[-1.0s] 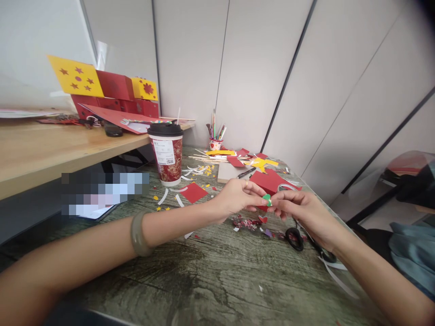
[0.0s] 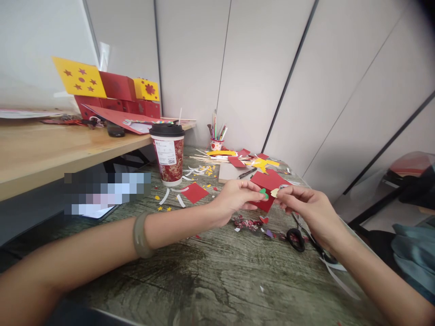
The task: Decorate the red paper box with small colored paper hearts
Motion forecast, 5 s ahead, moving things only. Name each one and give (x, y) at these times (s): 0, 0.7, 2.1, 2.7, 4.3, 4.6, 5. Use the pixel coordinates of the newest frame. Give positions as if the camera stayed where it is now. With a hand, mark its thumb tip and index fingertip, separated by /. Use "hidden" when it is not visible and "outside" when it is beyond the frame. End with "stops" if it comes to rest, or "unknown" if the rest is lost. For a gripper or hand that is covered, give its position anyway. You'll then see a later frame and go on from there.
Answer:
red paper box: (265, 187) (265, 187) (263, 199) (262, 196) (242, 186) stops
green paper heart: (264, 193) (271, 208) (277, 225) stops
pale yellow paper heart: (275, 193) (271, 198) (280, 195) (278, 196) (266, 208) stops
short white paper strip: (194, 231) (194, 231) (194, 231) (194, 231) (194, 231) (197, 231) (217, 222)
left hand: (268, 197)/(263, 194) (266, 201)/(268, 208) (266, 187)/(273, 185) (266, 189)/(273, 185) (208, 219)/(213, 217) (200, 216)/(205, 222) (230, 203)/(228, 206)
right hand: (277, 195)/(277, 199) (273, 202)/(272, 203) (282, 198)/(288, 206) (280, 196)/(285, 203) (302, 232)/(300, 227) unknown

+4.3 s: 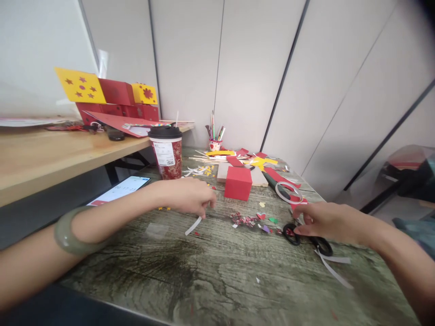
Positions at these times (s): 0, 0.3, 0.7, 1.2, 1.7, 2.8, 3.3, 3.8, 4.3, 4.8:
red paper box: (238, 184) (238, 184) (238, 184) (235, 184) (255, 177) (244, 186) (246, 193) (251, 191) (249, 190) (256, 189)
short white paper strip: (194, 225) (196, 228) (215, 219) stops
blue and orange layered paper heart: hidden hidden hidden hidden (260, 164) (253, 192) (250, 199) (251, 192) (253, 184) (255, 175)
left hand: (205, 217)/(210, 214) (199, 214)/(203, 220) (227, 200)/(225, 203) (252, 183)/(242, 159) (248, 194)/(256, 159) (231, 168)/(248, 162) (243, 176)/(255, 179) (247, 191)/(265, 188) (255, 188)/(256, 172) (260, 162)/(252, 177)

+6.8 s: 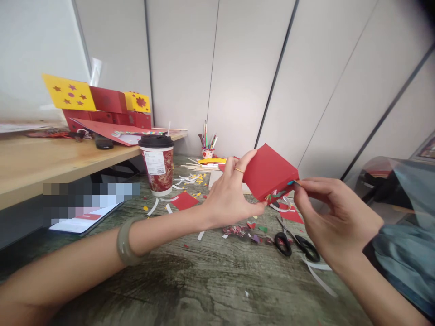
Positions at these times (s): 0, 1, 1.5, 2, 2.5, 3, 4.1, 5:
red paper box: (269, 173) (270, 177) (266, 179) (264, 180) (268, 185) (268, 191) (270, 193) (232, 199)
blue and orange layered paper heart: (292, 183) (299, 183) (289, 180) (283, 184) (277, 175) (279, 177) (282, 188) (236, 202)
left hand: (267, 203)/(257, 151) (269, 204)/(256, 154) (267, 204)/(255, 158) (263, 206)/(253, 159) (265, 205)/(254, 164) (270, 207)/(259, 169) (262, 211)/(262, 168) (217, 189)/(237, 178)
right hand: (297, 191)/(297, 185) (301, 188)/(294, 186) (287, 185)/(288, 184) (285, 188)/(288, 192) (294, 187)/(293, 184) (291, 195)/(283, 180) (283, 190)/(279, 171) (271, 197)/(261, 190)

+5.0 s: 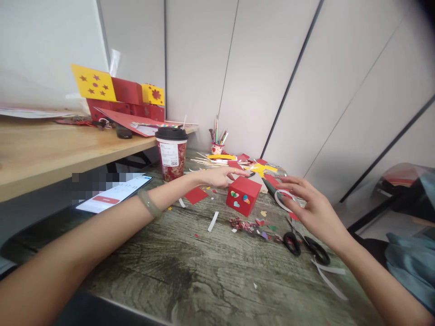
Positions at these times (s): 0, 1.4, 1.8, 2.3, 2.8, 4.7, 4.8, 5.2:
red paper box: (243, 196) (235, 199) (233, 189) stops
green paper heart: (273, 227) (273, 227) (273, 227) (269, 231) (268, 235) (275, 219) (274, 218) (273, 213)
left hand: (228, 185)/(248, 175) (252, 187)/(261, 185) (264, 193)/(274, 198) (261, 238)/(261, 235) (256, 231)/(262, 231) (273, 218)/(275, 218) (273, 218)/(275, 216) (272, 216)/(273, 210)
right hand: (284, 197)/(274, 189) (287, 220)/(282, 220) (281, 229)/(274, 228) (277, 235)/(273, 239) (275, 237)/(270, 241) (308, 212)/(297, 210) (306, 212)/(295, 209) (295, 204)/(293, 206)

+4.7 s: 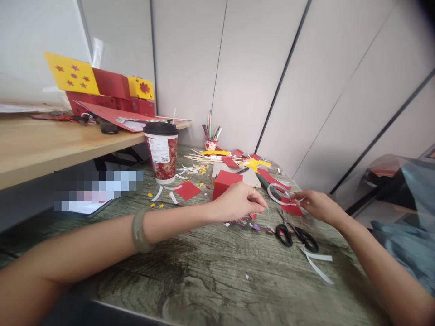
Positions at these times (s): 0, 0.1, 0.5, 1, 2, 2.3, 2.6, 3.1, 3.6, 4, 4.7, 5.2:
green paper heart: (266, 211) (266, 210) (265, 206) (266, 200) (267, 195) hidden hidden hidden hidden hidden hidden hidden
thin white tape roll: (279, 193) (279, 193) (281, 189) (292, 177) (286, 184) stops
left hand: (265, 211)/(267, 210) (265, 211)/(267, 209) (264, 209)/(265, 202) (265, 202)/(268, 198) (272, 198)/(270, 196) (272, 198)/(269, 195) (273, 197)/(269, 195) (273, 197)/(270, 197) (274, 198)/(271, 198) (274, 199)/(269, 197) (269, 197)/(270, 199) (265, 195)/(269, 198)
right hand: (300, 204)/(289, 202) (298, 204)/(287, 202) (287, 196)/(285, 198) (288, 178)/(284, 176) (274, 192)/(275, 187) (274, 192)/(275, 188) (273, 192)/(274, 187) (273, 193)/(274, 187) (275, 191)/(274, 188) (274, 193)/(275, 186) (271, 196)/(273, 191) (271, 199)/(274, 192)

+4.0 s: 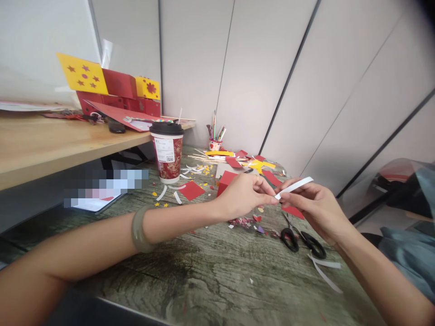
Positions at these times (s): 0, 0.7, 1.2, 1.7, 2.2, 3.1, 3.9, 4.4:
thin white tape roll: (295, 187) (295, 187) (295, 189) (293, 188) (296, 187) (312, 190) stops
left hand: (281, 202)/(275, 200) (276, 200)/(277, 201) (272, 198)/(275, 201) (271, 197)/(271, 198) (271, 198)/(271, 190) (278, 199)/(278, 200) (275, 197)/(278, 200) (275, 197)/(278, 199)
right hand: (281, 196)/(281, 189) (278, 199)/(280, 194) (277, 202)/(281, 195) (279, 197)/(277, 191) (278, 195)/(278, 191) (280, 196)/(287, 194) stops

